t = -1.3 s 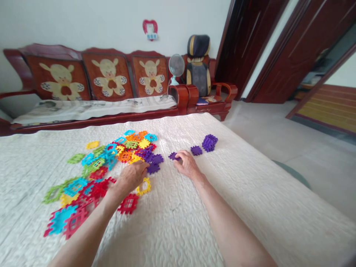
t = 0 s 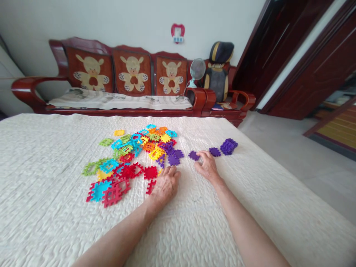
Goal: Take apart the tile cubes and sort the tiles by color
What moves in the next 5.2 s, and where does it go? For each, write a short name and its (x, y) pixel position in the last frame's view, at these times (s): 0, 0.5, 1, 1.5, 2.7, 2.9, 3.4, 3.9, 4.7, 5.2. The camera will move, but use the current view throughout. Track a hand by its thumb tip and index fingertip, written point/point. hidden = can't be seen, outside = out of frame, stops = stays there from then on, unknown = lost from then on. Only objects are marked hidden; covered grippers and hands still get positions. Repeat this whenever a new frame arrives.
solid purple tile: (194, 156) (193, 155) (199, 155) (198, 156) (199, 154) (203, 149) (214, 149) stops
right hand: (197, 162)/(195, 155) (195, 159)/(194, 156) (203, 153)/(203, 161) (199, 161)/(200, 157) (200, 157)/(201, 154) (204, 154)/(205, 150) (214, 153)/(216, 150) (214, 153)/(215, 151) (213, 153)/(216, 150) (201, 156)/(198, 150)

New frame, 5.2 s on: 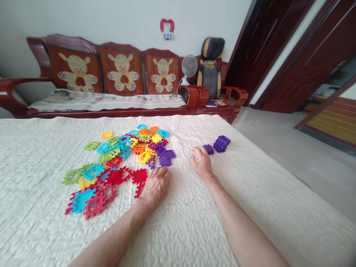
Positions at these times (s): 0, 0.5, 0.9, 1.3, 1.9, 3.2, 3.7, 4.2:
solid purple tile: (170, 154) (169, 155) (187, 157) (188, 157) (208, 147) stops
solid purple tile: (165, 161) (165, 161) (165, 161) (165, 161) (165, 161) (165, 161) (175, 157) (178, 154)
right hand: (193, 156)/(190, 150) (174, 157)/(168, 153) (189, 158)/(188, 150) (188, 161)/(189, 156) (209, 151)/(209, 148) (168, 166)/(164, 157) (176, 162)/(175, 154) (180, 161)/(179, 153)

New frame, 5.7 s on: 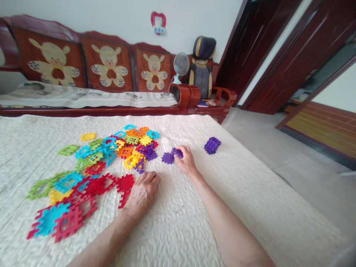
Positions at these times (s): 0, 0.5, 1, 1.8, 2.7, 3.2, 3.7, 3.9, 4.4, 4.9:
solid purple tile: (177, 153) (192, 151) (194, 151) (195, 151) (184, 154) (180, 155) stops
purple window tile: (177, 152) (170, 156) stops
solid purple tile: (178, 154) (192, 152) (194, 152) (195, 152) (194, 151) (194, 150) hidden hidden hidden hidden
right hand: (177, 156)/(175, 149) (192, 154)/(192, 146) (191, 153)/(194, 147) (193, 153)/(197, 146) (191, 151)/(186, 147) (192, 151)/(191, 144) (193, 151)/(194, 149) (193, 150)/(193, 150) (189, 151)/(190, 152) (194, 148)/(189, 146)

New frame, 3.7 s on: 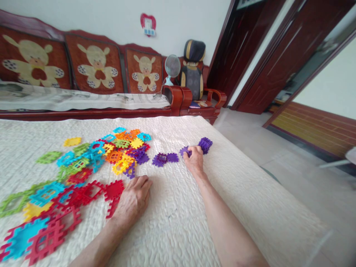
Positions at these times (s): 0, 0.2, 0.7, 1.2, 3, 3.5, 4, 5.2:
solid purple tile: (185, 152) (183, 151) (181, 153) (181, 149) (180, 161) (180, 161) (181, 161) (184, 166)
right hand: (186, 153)/(186, 150) (185, 151)/(185, 151) (182, 153)/(182, 153) (186, 149)/(182, 148) (190, 158)/(191, 155) (189, 160)/(185, 159) (178, 164)/(181, 155) (188, 174)/(180, 160)

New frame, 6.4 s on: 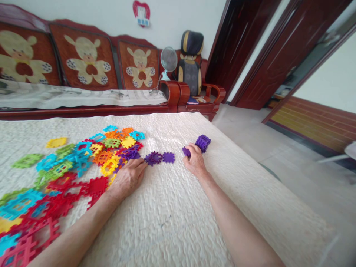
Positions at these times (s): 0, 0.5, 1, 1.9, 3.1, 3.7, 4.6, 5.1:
solid purple tile: (168, 157) (168, 157) (169, 157) (173, 159) (186, 150) stops
right hand: (186, 156)/(184, 148) (186, 156)/(183, 148) (171, 163)/(165, 158) (175, 164)/(170, 150) (185, 153)/(187, 147) (185, 153)/(187, 147) (168, 164)/(164, 154) (201, 149)/(215, 137)

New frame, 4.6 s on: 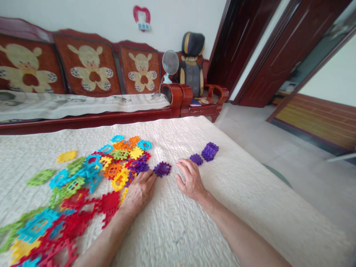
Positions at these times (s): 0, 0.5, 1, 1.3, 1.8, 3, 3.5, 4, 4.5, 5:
stack of purple tiles: (210, 151) (210, 152) (210, 152) (209, 152) (206, 146) (192, 129) stops
right hand: (177, 176)/(174, 166) (210, 158)/(223, 145) (205, 157)/(221, 142) (204, 157)/(220, 142) (201, 152)/(215, 138) (188, 135)/(197, 123) (186, 134)/(197, 121) (193, 138)/(201, 127) (165, 175)/(160, 164) (166, 174)/(164, 167)

